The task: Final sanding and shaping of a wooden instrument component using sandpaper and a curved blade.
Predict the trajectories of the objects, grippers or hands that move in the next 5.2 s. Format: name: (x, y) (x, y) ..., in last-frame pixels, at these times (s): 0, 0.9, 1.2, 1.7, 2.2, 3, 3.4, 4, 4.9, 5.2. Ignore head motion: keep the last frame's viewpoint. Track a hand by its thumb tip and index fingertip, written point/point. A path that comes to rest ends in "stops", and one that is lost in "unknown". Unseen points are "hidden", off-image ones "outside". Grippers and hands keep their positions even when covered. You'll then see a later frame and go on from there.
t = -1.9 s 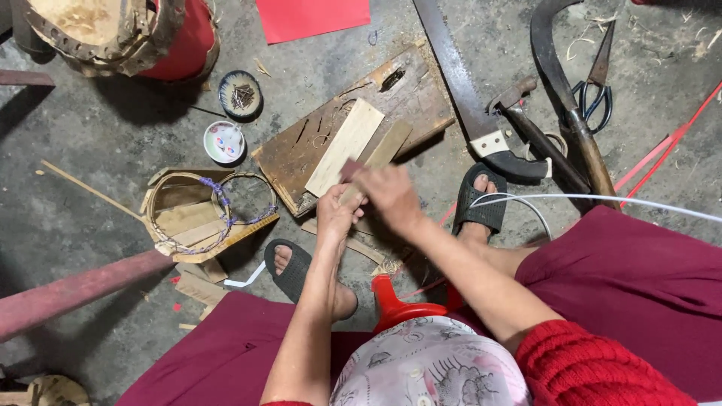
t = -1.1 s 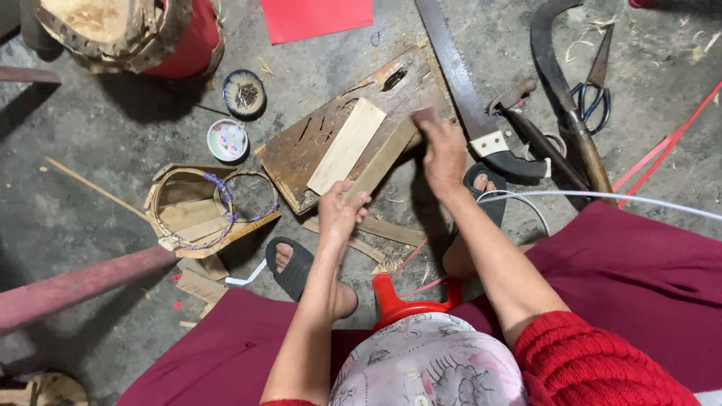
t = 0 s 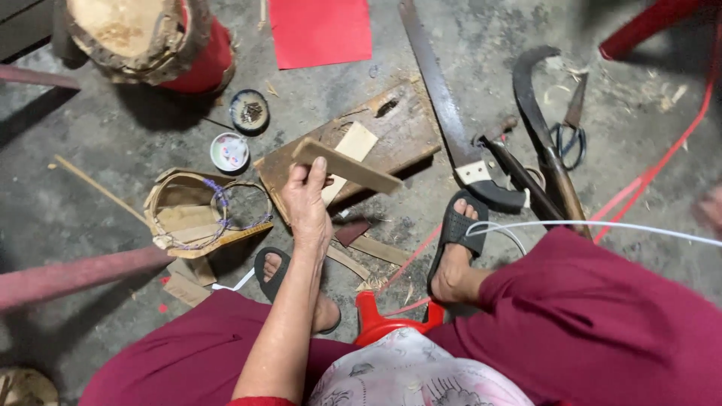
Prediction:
tan wooden slat: (349, 167) (390, 162) (403, 161) (406, 160) (412, 161) (420, 166) (422, 165) (425, 167) (427, 166) (431, 185)
curved sickle blade with handle: (544, 141) (550, 139) (550, 123) (466, 172) (465, 174) (463, 181) (467, 172) (457, 196) (462, 183) (512, 120)
left hand: (321, 161)/(322, 161) (382, 104)/(385, 101) (403, 101)/(402, 93) (405, 106)/(405, 99) (416, 106)/(408, 97) (426, 110)/(419, 95) (433, 111)/(429, 99) (427, 110)/(431, 98) (435, 115)/(437, 105) (438, 127)/(441, 113)
right hand: (678, 181)/(682, 145) (548, 155)/(558, 155) (547, 152)/(555, 165) (492, 197)/(505, 197) (493, 196)/(512, 198) (495, 201)/(510, 202) (495, 202)/(510, 205) (489, 212)/(506, 209) (490, 207)/(509, 208) (519, 161)/(533, 172)

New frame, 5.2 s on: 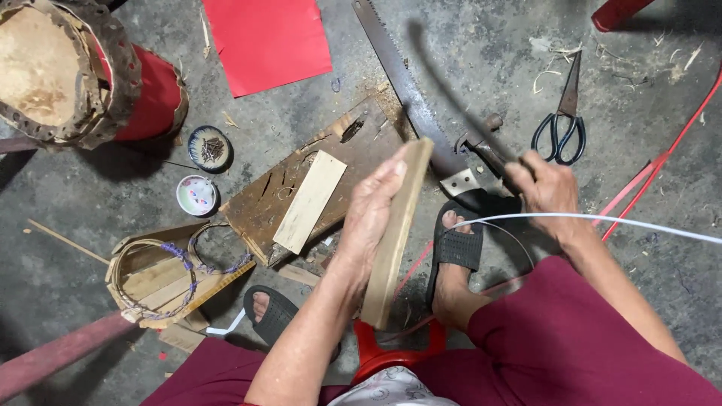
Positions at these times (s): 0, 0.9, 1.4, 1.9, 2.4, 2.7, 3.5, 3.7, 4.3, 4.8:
tan wooden slat: (397, 232) (373, 193) (360, 191) (363, 182) (380, 148) (375, 139) (394, 137) (391, 137) (399, 140) (407, 144)
curved sickle blade with handle: (487, 138) (531, 148) (532, 146) (527, 143) (449, 165) (421, 240) (427, 227) (423, 236) (426, 227) (428, 224)
left hand: (396, 168)/(400, 146) (338, 150)/(342, 151) (339, 158)/(322, 158) (350, 163)/(351, 156) (368, 147)/(372, 126) (363, 138)/(366, 116) (381, 148)/(383, 119) (380, 147)/(381, 119) (394, 159)/(394, 139) (392, 168)/(395, 141)
right hand: (505, 171)/(523, 180) (528, 167)/(547, 172) (528, 167)/(548, 170) (530, 161)/(539, 136) (504, 194)/(485, 173) (480, 242)/(456, 222) (479, 238)/(460, 218) (477, 241)/(458, 222) (487, 236)/(466, 216) (485, 239)/(465, 223)

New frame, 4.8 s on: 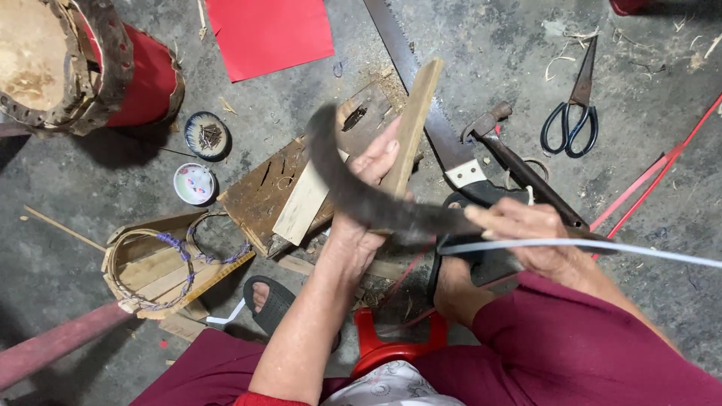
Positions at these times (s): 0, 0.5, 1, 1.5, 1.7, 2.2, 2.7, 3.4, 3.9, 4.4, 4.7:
tan wooden slat: (411, 135) (371, 164) (330, 182) (226, 240) (234, 248) (276, 233) (306, 228) (244, 219) (263, 236) (250, 234) (246, 232)
dark red sandpaper piece: hidden hidden hidden (318, 278) (318, 278) hidden hidden hidden hidden (330, 228) (276, 245)
curved sickle blade with handle: (431, 220) (538, 124) (532, 132) (530, 139) stops
left hand: (394, 160)/(398, 132) (368, 175)/(357, 142) (335, 186)/(321, 180) (228, 241)/(219, 226) (251, 260)/(228, 233) (282, 267)/(273, 225) (317, 263)/(290, 223) (257, 250)/(234, 222) (250, 256)/(261, 225) (235, 258)/(246, 224) (230, 253)/(237, 220)
right hand: (490, 235)/(470, 219) (533, 148)/(544, 115) (535, 158)/(548, 128) unknown

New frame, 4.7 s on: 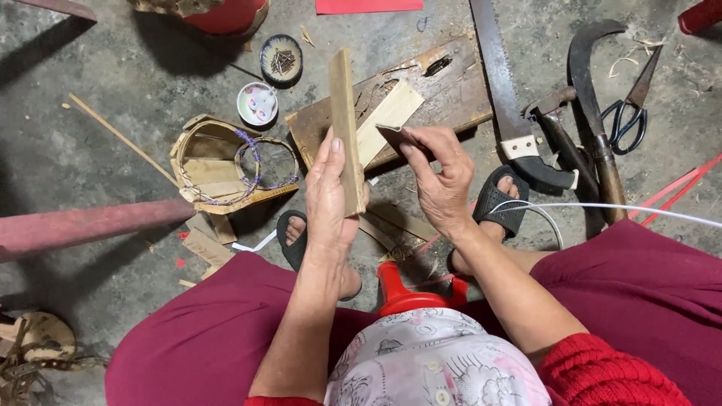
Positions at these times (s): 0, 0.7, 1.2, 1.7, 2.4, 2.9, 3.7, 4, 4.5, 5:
tan wooden slat: (346, 132) (371, 148) (386, 152) (378, 147) (366, 138) (363, 136) (397, 125) (416, 108) (451, 59) (448, 59)
dark red sandpaper piece: (393, 136) (452, 116) (401, 128) (404, 133) (475, 132) (435, 164) (435, 180) stops
curved sickle blade with handle: (593, 120) (593, 120) (593, 120) (593, 120) (593, 120) (593, 120) (593, 120) (593, 120) (595, 112) (531, 71)
left hand: (334, 144)/(335, 122) (388, 150)/(379, 141) (398, 145)/(389, 152) (391, 147)/(386, 148) (374, 141)/(365, 134) (374, 138)/(364, 132) (407, 132)/(401, 126) (425, 112)/(425, 113) (460, 68)/(460, 63) (457, 70)/(454, 62)
right hand: (403, 142)/(408, 131) (452, 124)/(463, 105) (418, 147)/(408, 131) (419, 157)/(403, 138) (477, 136)/(487, 123) (439, 167)/(443, 155) (708, 163)/(704, 150) (611, 138)/(638, 120) (589, 139)/(606, 115) (543, 111)/(534, 96)

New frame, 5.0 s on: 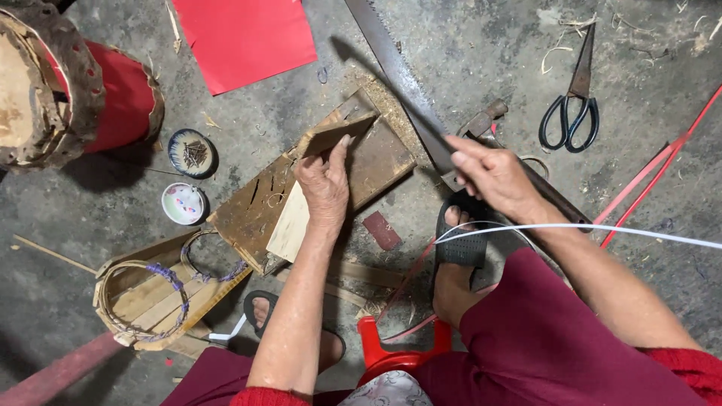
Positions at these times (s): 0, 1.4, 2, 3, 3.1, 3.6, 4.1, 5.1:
tan wooden slat: (336, 135) (350, 165) (358, 186) (381, 196) (374, 192) (398, 206) (392, 209) (328, 149)
curved sickle blade with handle: (429, 124) (405, 193) (414, 193) (424, 179) (424, 188) (438, 160) (429, 164) (393, 145)
left hand: (350, 143)/(344, 137) (348, 169)/(353, 170) (348, 186)/(359, 160) (370, 190)/(381, 164) (368, 190)/(377, 162) (383, 206)/(384, 171) (385, 204)/(391, 176) (323, 144)/(346, 127)
right hand: (459, 157)/(446, 139) (445, 209)/(428, 191) (463, 213)/(447, 191) (466, 202)/(452, 182) (469, 207)/(454, 188) (475, 192)/(462, 173) (480, 187)/(470, 173) (424, 172)/(412, 155)

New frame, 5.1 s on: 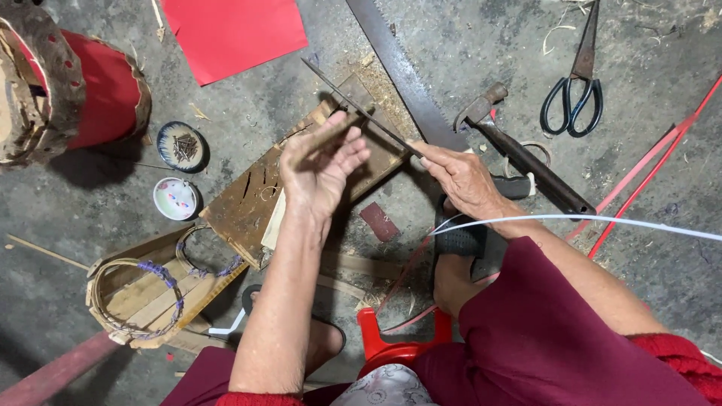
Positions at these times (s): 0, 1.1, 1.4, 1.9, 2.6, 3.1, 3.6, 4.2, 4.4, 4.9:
tan wooden slat: (322, 138) (328, 62) (324, 62) (329, 65) (326, 59) (330, 63) (326, 58) (330, 61) (287, 102) (315, 87)
curved sickle blade with handle: (389, 132) (398, 116) (395, 118) (396, 122) (392, 116) (393, 118) (393, 113) (396, 113) (404, 105) (399, 108)
left hand: (317, 132)/(340, 115) (348, 84)/(343, 65) (343, 84)/(338, 65) (350, 87)/(345, 68) (349, 81)/(342, 65) (332, 86)/(335, 59) (352, 83)/(343, 67) (355, 88)/(345, 74) (332, 100)/(322, 93) (333, 87)/(330, 77)
right hand: (422, 160)/(409, 143) (427, 144)/(413, 125) (423, 143)/(407, 125) (421, 141)/(404, 122) (418, 138)/(402, 121) (415, 142)/(403, 121) (417, 136)/(402, 121) (420, 136)/(407, 122) (429, 133)/(415, 117) (428, 138)/(416, 119)

